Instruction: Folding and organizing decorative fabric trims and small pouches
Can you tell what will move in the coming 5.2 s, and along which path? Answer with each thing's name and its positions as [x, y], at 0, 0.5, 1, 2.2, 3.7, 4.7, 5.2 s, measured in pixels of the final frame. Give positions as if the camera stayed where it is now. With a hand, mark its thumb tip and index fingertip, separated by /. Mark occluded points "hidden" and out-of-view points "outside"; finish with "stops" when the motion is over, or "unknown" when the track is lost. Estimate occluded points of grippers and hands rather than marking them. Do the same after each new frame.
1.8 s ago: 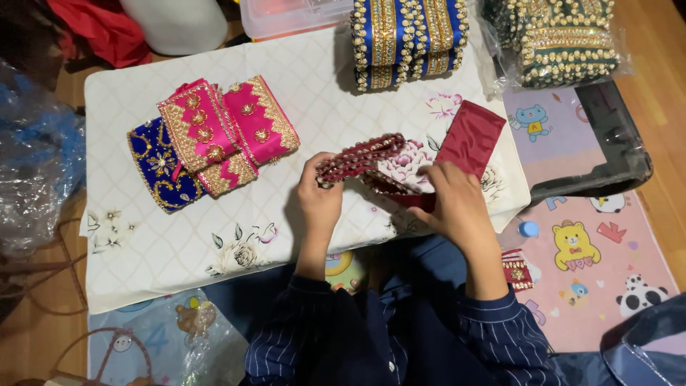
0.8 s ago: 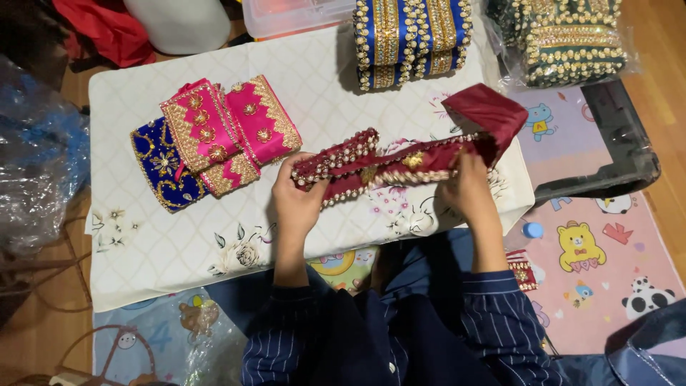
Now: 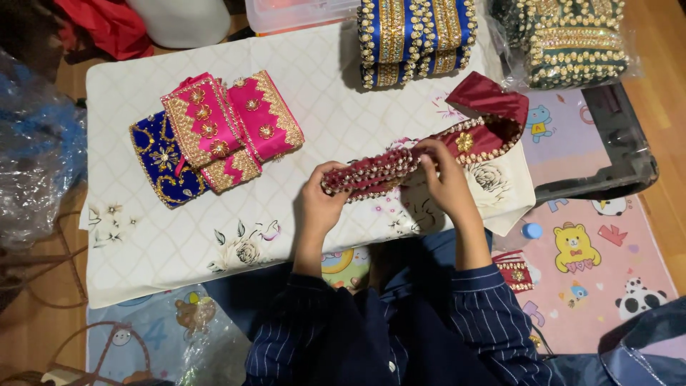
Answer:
maroon beaded fabric trim: [388, 169] [387, 170] [382, 174] [393, 173] [423, 173] [387, 180] [382, 175]
left hand: [352, 191]/[343, 168] [354, 196]/[346, 169] [357, 194]/[346, 169] [389, 189]/[383, 153] [416, 180]/[400, 151] [362, 203]/[365, 169] [348, 195]/[348, 163]
right hand: [423, 158]/[416, 146] [415, 186]/[413, 144] [385, 198]/[369, 152] [407, 188]/[395, 155] [425, 187]/[456, 164] [396, 199]/[397, 163] [407, 192]/[409, 159]

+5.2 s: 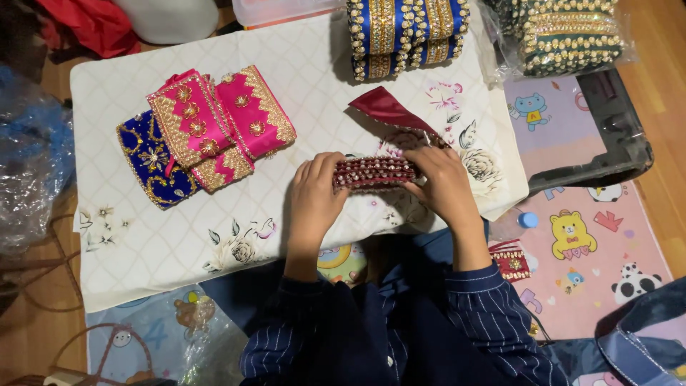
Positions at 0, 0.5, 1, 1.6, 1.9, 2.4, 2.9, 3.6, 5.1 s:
maroon beaded fabric trim: [377, 172] [379, 171] [381, 168] [382, 160] [375, 148] [379, 143] [385, 159] [390, 167] [386, 172]
left hand: [343, 192]/[343, 160] [380, 189]/[378, 150] [367, 169]/[378, 145] [361, 173]/[372, 142] [361, 166]/[357, 129] [360, 161]/[341, 138] [365, 170]/[354, 134] [391, 162]/[366, 130] [387, 173]/[425, 143]
right hand: [403, 188]/[404, 155] [402, 190]/[398, 158] [389, 182]/[397, 144] [432, 163]/[425, 148] [429, 149]/[429, 145] [386, 183]/[385, 149] [419, 154]/[432, 147] [389, 173]/[415, 141] [450, 202]/[457, 173]

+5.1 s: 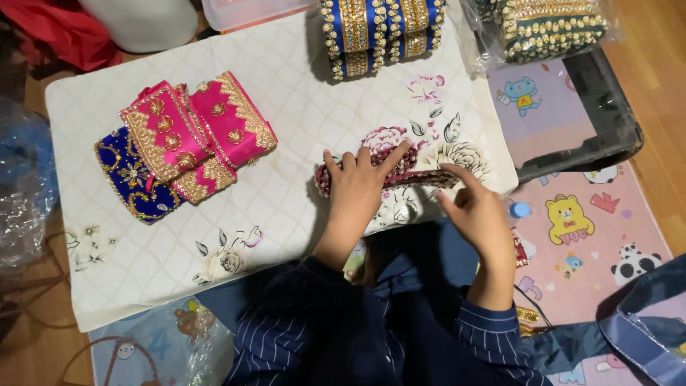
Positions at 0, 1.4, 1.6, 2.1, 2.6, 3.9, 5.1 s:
maroon beaded fabric trim: [370, 172] [372, 171] [371, 170] [370, 172] [370, 172] [372, 153] [390, 168]
left hand: [371, 172]/[406, 139] [398, 186]/[418, 167] [399, 188]/[415, 167] [397, 190]/[408, 172] [392, 187]/[413, 147] [365, 132]/[342, 112] [364, 188]/[354, 154]
right hand: [436, 198]/[441, 168] [441, 175]/[439, 165] [442, 174]/[438, 165] [429, 167]/[425, 154] [426, 163]/[420, 146] [386, 179]/[420, 104] [345, 179]/[344, 141]

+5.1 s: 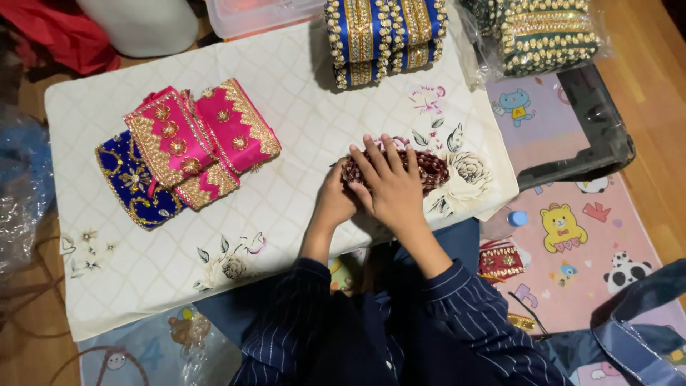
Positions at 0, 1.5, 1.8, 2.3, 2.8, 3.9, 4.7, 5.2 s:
maroon beaded fabric trim: [393, 174] [400, 182] [400, 177] [393, 176] [393, 175] [370, 168] stops
left hand: [367, 193]/[358, 159] [384, 206]/[381, 166] [382, 196]/[375, 169] [383, 198]/[372, 166] [380, 198]/[366, 153] [370, 181]/[386, 132] [375, 181]/[386, 149] [381, 183]/[386, 153]
right hand: [350, 183]/[350, 147] [417, 199]/[422, 167] [418, 198]/[429, 151] [373, 198]/[381, 151] [389, 199]/[392, 153] [392, 182]/[430, 151] [382, 173]/[389, 141] [385, 182]/[392, 146]

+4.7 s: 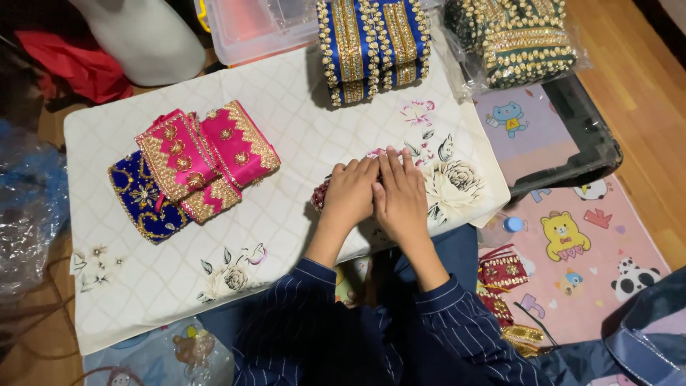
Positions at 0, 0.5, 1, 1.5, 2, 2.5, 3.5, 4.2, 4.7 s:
left hand: [369, 191]/[378, 161] [374, 193]/[377, 164] [368, 194]/[376, 160] [363, 194]/[377, 159] [367, 202]/[335, 148] [360, 216]/[337, 180] [309, 168]/[328, 142] [363, 187]/[346, 167] [374, 172]/[348, 187]
right hand: [373, 183]/[380, 153] [376, 192]/[382, 157] [382, 168]/[378, 149] [384, 169]/[379, 151] [385, 166]/[377, 158] [383, 168]/[375, 161] [376, 192]/[388, 178] [385, 180]/[387, 162] [394, 180]/[399, 158]

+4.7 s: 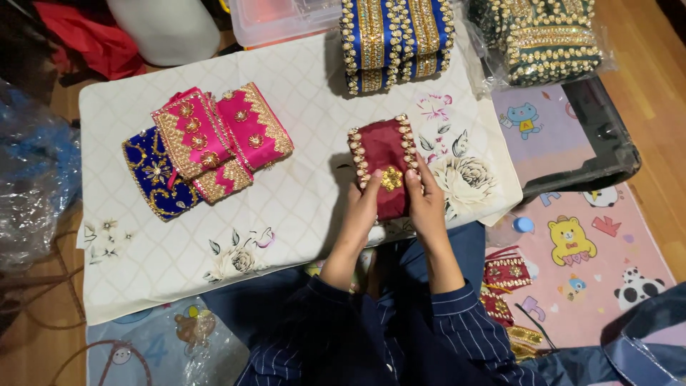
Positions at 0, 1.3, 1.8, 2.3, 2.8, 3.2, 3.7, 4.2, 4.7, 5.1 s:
maroon beaded fabric trim: [385, 167] [379, 180] [381, 177] [390, 164] [384, 191] [387, 192] [397, 186] [387, 182] [386, 177] [343, 143]
left hand: [390, 163]/[362, 178] [376, 194]/[375, 157] [378, 190]/[376, 154] [381, 169]/[361, 154] [382, 176]/[361, 177] [384, 182]/[372, 187] [384, 190]/[373, 189] [375, 188]/[368, 189] [375, 188]/[357, 183] [352, 183]/[330, 176]
right hand: [408, 173]/[414, 152] [391, 200]/[382, 155] [394, 201]/[397, 154] [409, 166]/[432, 151] [405, 182]/[395, 192] [408, 183]/[400, 192] [418, 175]/[409, 182] [407, 186]/[414, 184] [401, 177]/[401, 175] [351, 141]/[354, 145]

